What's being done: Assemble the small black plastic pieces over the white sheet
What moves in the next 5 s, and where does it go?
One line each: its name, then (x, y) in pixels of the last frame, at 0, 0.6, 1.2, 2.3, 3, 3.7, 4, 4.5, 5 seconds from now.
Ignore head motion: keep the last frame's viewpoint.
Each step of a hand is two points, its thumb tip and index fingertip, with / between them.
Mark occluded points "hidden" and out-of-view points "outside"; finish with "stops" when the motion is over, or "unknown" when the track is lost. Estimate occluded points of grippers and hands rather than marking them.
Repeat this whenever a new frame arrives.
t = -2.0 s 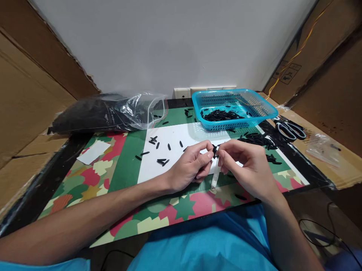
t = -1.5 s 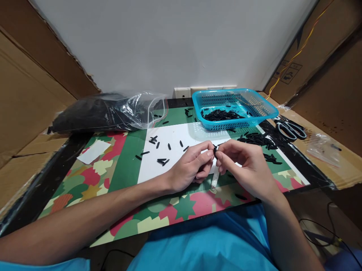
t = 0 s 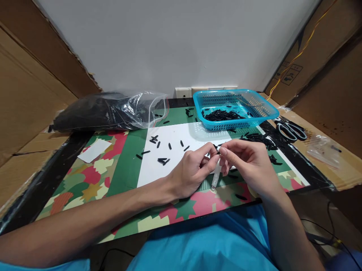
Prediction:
small black plastic piece: (218, 150) (218, 150) (220, 154) (219, 153) (219, 154) (219, 153) (219, 155) (222, 158) (221, 158)
left hand: (221, 157)/(215, 164) (220, 158)/(215, 165) (219, 166)/(215, 171) (217, 162)/(213, 167) (218, 166)/(214, 170) (217, 163)/(211, 169) (217, 166)/(213, 170) (218, 169)/(220, 173) (218, 167)/(215, 171)
right hand: (219, 152)/(218, 158) (218, 153)/(218, 161) (222, 156)/(222, 170) (222, 155)/(221, 162) (221, 155)/(220, 163) (221, 155)/(220, 162) (221, 156)/(220, 165) (223, 161)/(227, 177) (232, 154)/(231, 162)

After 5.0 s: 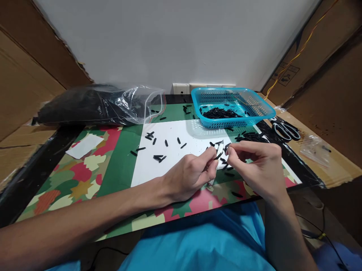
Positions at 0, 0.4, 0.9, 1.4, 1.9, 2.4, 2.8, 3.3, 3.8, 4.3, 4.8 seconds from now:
small black plastic piece: (218, 156) (218, 151) (217, 148) (215, 150) (215, 149) (214, 150) (214, 150) (215, 153) (217, 153) (211, 149) (212, 149)
left hand: (215, 165)/(212, 169) (218, 158)/(210, 166) (218, 152)/(211, 161) (214, 149)/(211, 160) (214, 148)/(207, 160) (212, 147)/(206, 163) (213, 148)/(204, 160) (214, 157)/(209, 167) (213, 154)/(208, 165) (211, 145)/(201, 161) (209, 142)/(198, 158)
right hand: (230, 152)/(228, 160) (224, 151)/(227, 161) (223, 152)/(217, 145) (221, 152)/(218, 150) (220, 152)/(218, 152) (221, 151)/(218, 154) (222, 152)/(218, 154) (219, 155)/(219, 160) (229, 144)/(225, 150) (219, 154)/(211, 148) (220, 152)/(221, 147)

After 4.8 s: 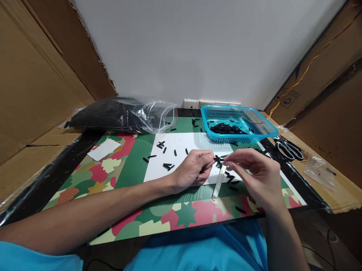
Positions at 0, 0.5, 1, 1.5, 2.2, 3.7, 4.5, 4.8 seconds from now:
left hand: (218, 154)/(206, 168) (219, 154)/(210, 169) (217, 154)/(211, 166) (213, 152)/(212, 166) (219, 154)/(210, 167) (217, 151)/(210, 166) (217, 150)/(212, 165) (218, 151)/(214, 164)
right hand: (228, 164)/(228, 159) (230, 165)/(229, 169) (244, 136)/(248, 128) (205, 176)/(199, 177) (224, 163)/(221, 164) (223, 161)/(219, 162) stops

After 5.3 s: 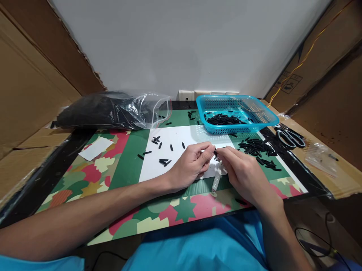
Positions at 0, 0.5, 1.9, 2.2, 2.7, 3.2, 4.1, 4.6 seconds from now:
left hand: (219, 148)/(207, 161) (220, 152)/(207, 164) (218, 149)/(208, 163) (217, 148)/(207, 163) (218, 149)/(209, 163) (219, 151)/(210, 165) (222, 155)/(208, 167) (218, 148)/(209, 165)
right hand: (222, 158)/(214, 161) (220, 161)/(216, 167) (231, 156)/(228, 163) (230, 156)/(226, 157) (250, 146)/(245, 144) (229, 158)/(222, 158) (228, 158)/(224, 163) (233, 157)/(229, 156)

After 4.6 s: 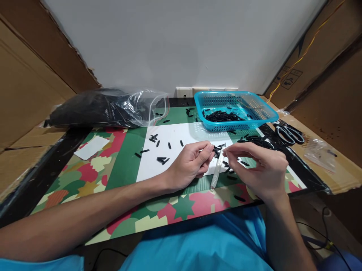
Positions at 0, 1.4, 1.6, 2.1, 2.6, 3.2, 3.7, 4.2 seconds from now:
left hand: (216, 146)/(207, 162) (219, 152)/(206, 164) (221, 154)/(206, 166) (218, 151)/(205, 164) (215, 147)/(204, 163) (204, 135)/(206, 146) (200, 131)/(210, 140) (205, 138)/(212, 149)
right hand: (231, 154)/(227, 153) (223, 161)/(216, 162) (222, 160)/(216, 164) (236, 149)/(229, 153) (221, 157)/(216, 155) (234, 123)/(233, 127) (191, 171)/(187, 170) (202, 166)/(197, 168)

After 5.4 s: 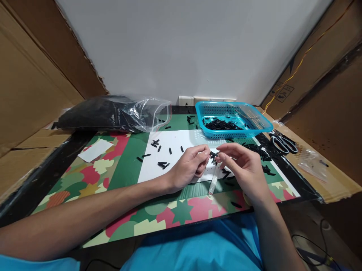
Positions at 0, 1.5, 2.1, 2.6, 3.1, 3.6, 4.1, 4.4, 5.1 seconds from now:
left hand: (213, 149)/(205, 161) (208, 145)/(207, 161) (193, 132)/(204, 144) (213, 151)/(208, 161) (211, 149)/(208, 157) (212, 152)/(208, 155) (212, 151)/(210, 155) (211, 151)/(209, 153) (213, 154)/(210, 156)
right hand: (219, 155)/(217, 150) (220, 148)/(219, 153) (188, 172)/(184, 171) (217, 156)/(217, 155) (216, 155)/(215, 153) (219, 154)/(217, 154) (219, 156)/(219, 154) (219, 156)/(220, 149) (215, 158)/(215, 157)

